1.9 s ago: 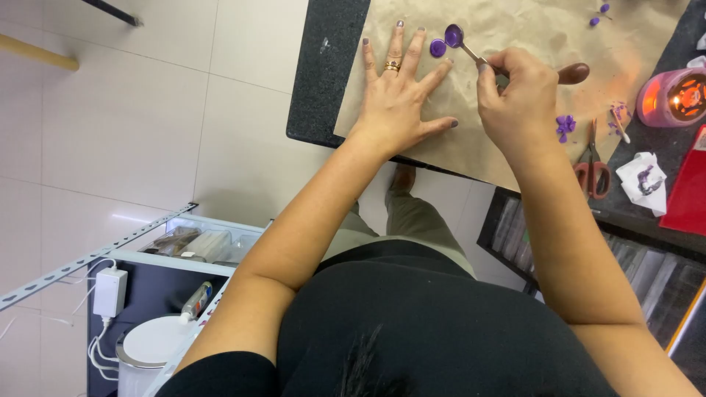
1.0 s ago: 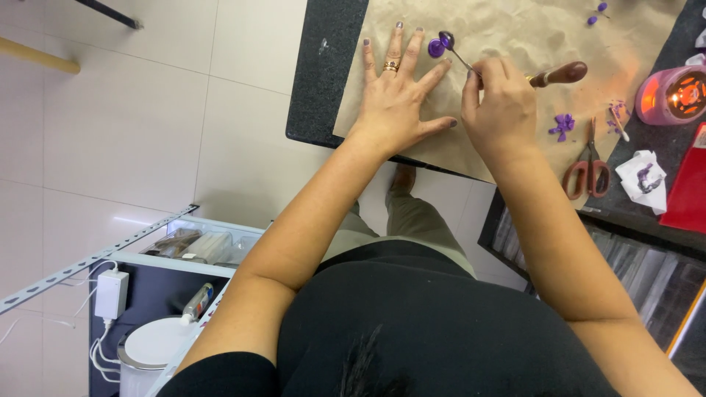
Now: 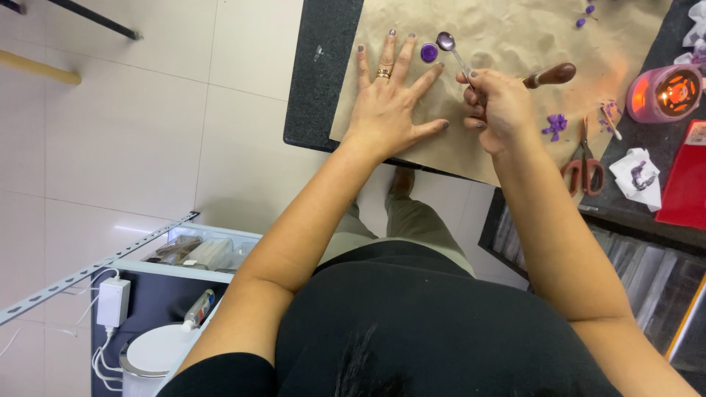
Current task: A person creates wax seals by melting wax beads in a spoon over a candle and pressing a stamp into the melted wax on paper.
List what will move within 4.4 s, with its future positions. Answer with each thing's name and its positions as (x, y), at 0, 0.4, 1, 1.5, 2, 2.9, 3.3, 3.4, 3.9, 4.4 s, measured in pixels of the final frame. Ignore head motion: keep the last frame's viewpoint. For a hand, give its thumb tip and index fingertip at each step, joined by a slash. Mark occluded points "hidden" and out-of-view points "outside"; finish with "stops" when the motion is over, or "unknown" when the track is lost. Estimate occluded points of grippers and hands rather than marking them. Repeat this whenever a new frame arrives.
metal wax melting spoon: (458, 60) (500, 46) (684, 211) (657, 175) (682, 133) (649, 119) stops
purple wax scraps: (557, 122) (557, 122) (557, 122) (557, 122) (557, 122) (557, 122) (552, 125) (546, 126) (697, 84) (694, 93)
left hand: (449, 123)/(443, 64) (449, 124)/(446, 64) (602, 205)/(604, 173) (619, 200)/(630, 166) (602, 212)/(616, 195) (518, 180)/(512, 175) (467, 130)/(464, 129) (447, 119)/(445, 121) (358, 76)/(362, 83) (361, 78)/(362, 83)
right hand: (472, 76)/(459, 80) (511, 76)/(498, 79) (674, 235)/(667, 224) (653, 192)/(647, 191) (655, 153)/(652, 143) (655, 166)/(679, 150) (568, 127)/(554, 124) (556, 131)/(557, 123) outside (703, 94)/(704, 90)

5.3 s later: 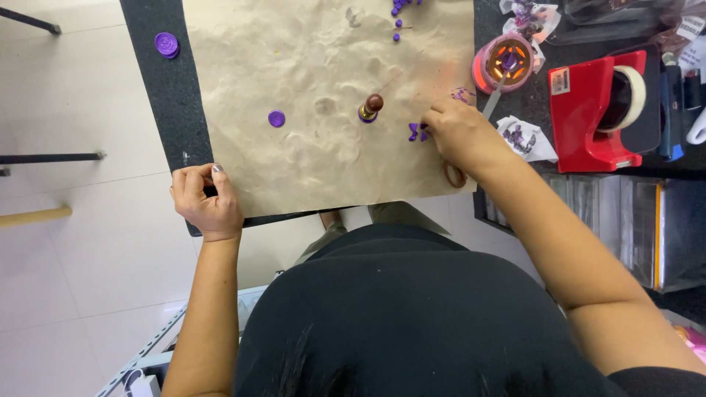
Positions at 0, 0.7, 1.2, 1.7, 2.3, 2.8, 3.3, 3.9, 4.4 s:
purple wax scraps: (424, 128) (503, 62) (507, 63) hidden hidden hidden hidden hidden hidden
purple wax scraps: (424, 137) (424, 137) (424, 137) (421, 135) (514, 57) hidden hidden hidden hidden
purple wax scraps: (414, 132) (414, 132) (414, 132) (414, 132) (414, 132) (412, 129) (415, 125) (505, 67) (508, 61)
right hand: (431, 123)/(428, 122) (508, 68)/(510, 65) (519, 59)/(517, 55) (423, 139)/(426, 135) (521, 60)/(519, 59) (412, 133)/(411, 125) (420, 123)/(423, 126) (518, 66)/(510, 59) (520, 58)/(511, 52)

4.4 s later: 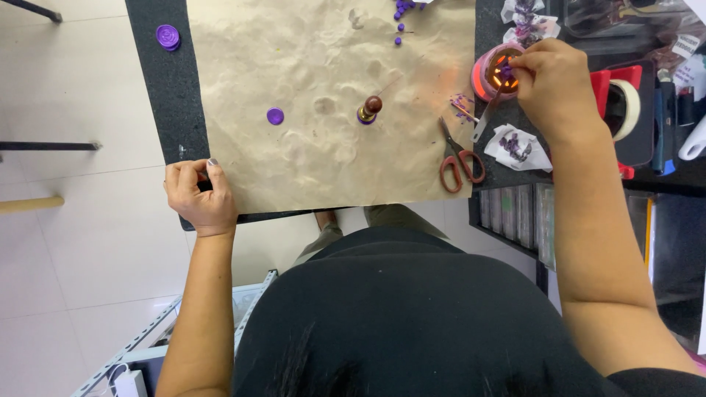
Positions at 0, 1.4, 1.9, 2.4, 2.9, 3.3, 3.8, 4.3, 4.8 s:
left hand: (208, 165)/(213, 173) (208, 165)/(213, 172) (223, 164)/(223, 166) (375, 158)/(362, 125) (374, 159)/(360, 134) stops
right hand: (520, 68)/(512, 61) (535, 72)/(518, 67) (469, 89)/(447, 77) (385, 118)/(377, 87) (371, 114)/(364, 102) (378, 114)/(365, 104) stops

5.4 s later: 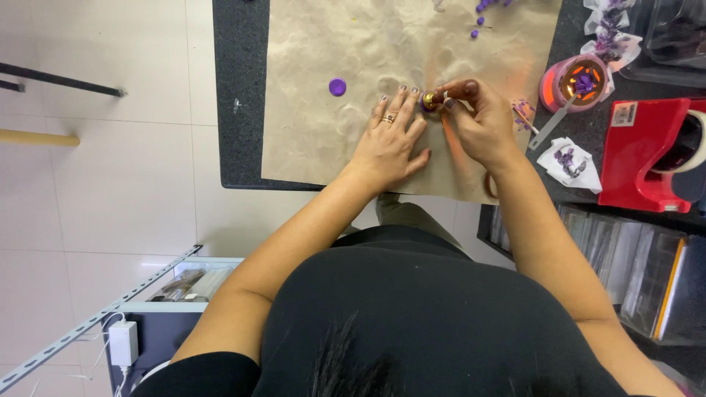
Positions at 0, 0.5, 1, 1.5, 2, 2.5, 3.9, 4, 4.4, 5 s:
wood-handled brass seal stamp: (452, 94) (456, 93) (461, 92) (464, 94) (468, 95) (474, 96) (521, 88) (526, 80) (546, 67) (558, 67)
purple wax seal: (427, 105) (427, 104) (428, 104) (429, 104) (433, 103) (438, 101) (480, 85) (483, 78) (501, 65) (516, 63)
left hand: (428, 152)/(420, 119) (428, 152)/(420, 119) (427, 152)/(420, 120) (427, 152)/(419, 121) (428, 153)/(419, 121) (428, 152)/(419, 121) (472, 87)/(478, 89) (471, 87)/(472, 88) (475, 73)/(475, 81) (503, 68)/(514, 66)
right hand: (447, 97)/(444, 89) (451, 96)/(448, 86) (452, 95)/(450, 85) (457, 94)/(455, 83) (462, 94)/(462, 82) (470, 96)/(472, 84) (520, 85)/(526, 83) (524, 80)/(532, 78) (552, 64)/(552, 63) (568, 64)/(563, 65)

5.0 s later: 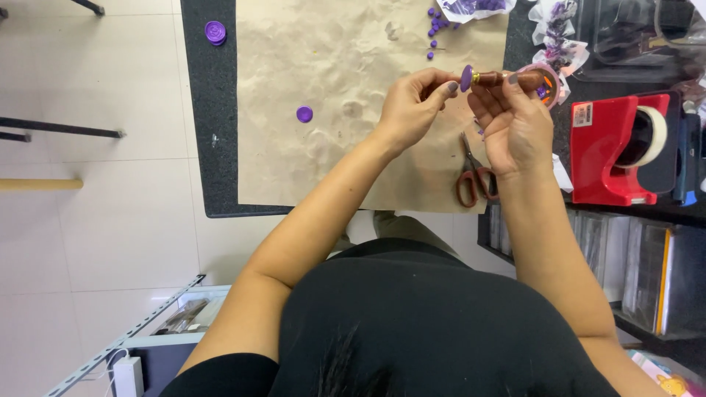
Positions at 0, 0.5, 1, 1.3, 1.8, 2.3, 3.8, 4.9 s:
wood-handled brass seal stamp: (503, 79) (534, 73) (477, 97) (445, 103) (428, 113) (430, 120) (452, 113) (448, 126)
purple wax seal: (467, 78) (491, 74) (441, 96) (415, 101) (403, 106) (406, 110) (415, 114) (414, 117)
left hand: (452, 85)/(462, 82) (463, 101)/(450, 107) (449, 107)/(444, 89) (413, 102)/(418, 97) (396, 106)/(406, 102) (405, 109)/(414, 108) (417, 121)/(416, 106) (407, 124)/(411, 119)
right hand: (510, 76)/(506, 77) (539, 69)/(538, 70) (468, 93)/(481, 93) (435, 104)/(443, 104) (420, 115)/(429, 112) (421, 124)/(431, 116) (446, 108)/(458, 111) (442, 111)/(438, 124)

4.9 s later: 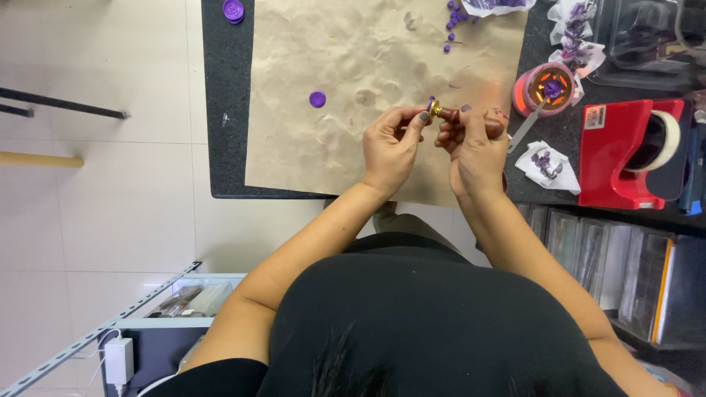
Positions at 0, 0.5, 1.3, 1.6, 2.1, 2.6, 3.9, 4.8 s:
wood-handled brass seal stamp: (463, 119) (437, 132) (400, 152) (405, 150) (406, 141) (432, 139) (390, 142) (387, 138)
purple wax seal: (430, 107) (418, 119) (417, 142) (424, 141) (421, 131) (442, 130) (399, 137) (396, 132)
left hand: (423, 113)/(427, 109) (418, 129)/(413, 122) (412, 154)/(418, 143) (416, 151)/(424, 141) (402, 139)/(419, 143) (429, 137)/(441, 148) (399, 148)/(398, 143) (395, 142)/(395, 140)
right hand: (458, 104)/(454, 116) (447, 128)/(435, 134) (418, 150)/(422, 142) (433, 136)/(429, 138) (426, 137)/(422, 128) (453, 125)/(446, 129) (404, 139)/(403, 139) (402, 132)/(401, 129)

